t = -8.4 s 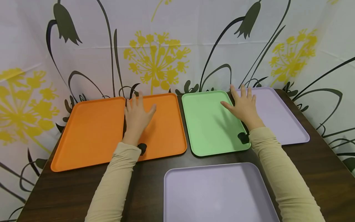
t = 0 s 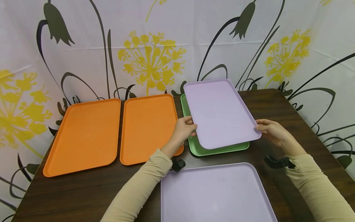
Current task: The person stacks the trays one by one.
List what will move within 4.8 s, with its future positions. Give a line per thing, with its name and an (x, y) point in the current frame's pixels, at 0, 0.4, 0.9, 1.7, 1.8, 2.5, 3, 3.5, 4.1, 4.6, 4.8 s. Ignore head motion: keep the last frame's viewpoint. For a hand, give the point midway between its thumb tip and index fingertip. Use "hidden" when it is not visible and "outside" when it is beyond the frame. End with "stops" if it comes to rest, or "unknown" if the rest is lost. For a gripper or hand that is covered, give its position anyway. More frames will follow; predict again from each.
small lavender tray: (220, 112) (216, 114) (214, 117) (213, 119) stops
left hand: (188, 120) (183, 122) (182, 125) (182, 127) (182, 127) (181, 128) (181, 127) (176, 126) (147, 121) (123, 123) (117, 126)
right hand: (245, 125) (238, 125) (235, 127) stops

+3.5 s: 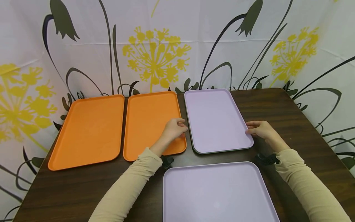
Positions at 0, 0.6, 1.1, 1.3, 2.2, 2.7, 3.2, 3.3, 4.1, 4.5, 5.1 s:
left hand: (179, 124) (151, 118) (127, 120) (121, 123) (120, 127) (121, 129) (124, 131) (124, 131) (122, 126) (121, 123) (119, 122)

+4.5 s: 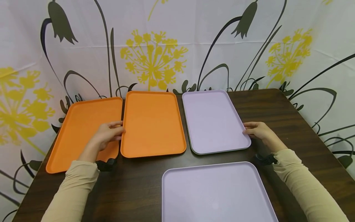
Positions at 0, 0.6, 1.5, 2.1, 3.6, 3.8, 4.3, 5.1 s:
small orange tray: (153, 123) (151, 123) (148, 123) (150, 120) (169, 118) (174, 117) (187, 115) (206, 115)
left hand: (120, 124) (117, 124) (113, 125) (113, 124) (133, 122) (139, 122) (154, 120) (173, 120)
right hand: (234, 128) (235, 128) (228, 116) (201, 113) (192, 121) (196, 121) (210, 119) (227, 116)

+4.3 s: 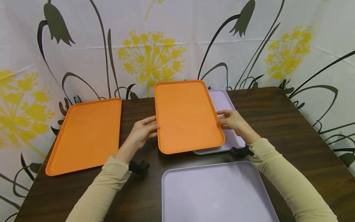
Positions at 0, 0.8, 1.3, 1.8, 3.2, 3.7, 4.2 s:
small orange tray: (186, 115) (206, 114) (211, 116) (214, 116) stops
left hand: (152, 121) (172, 121) (178, 121) (180, 121) (181, 122) (178, 124) (153, 124)
right hand: (209, 118) (226, 116) (231, 116) (233, 117) (233, 119) stops

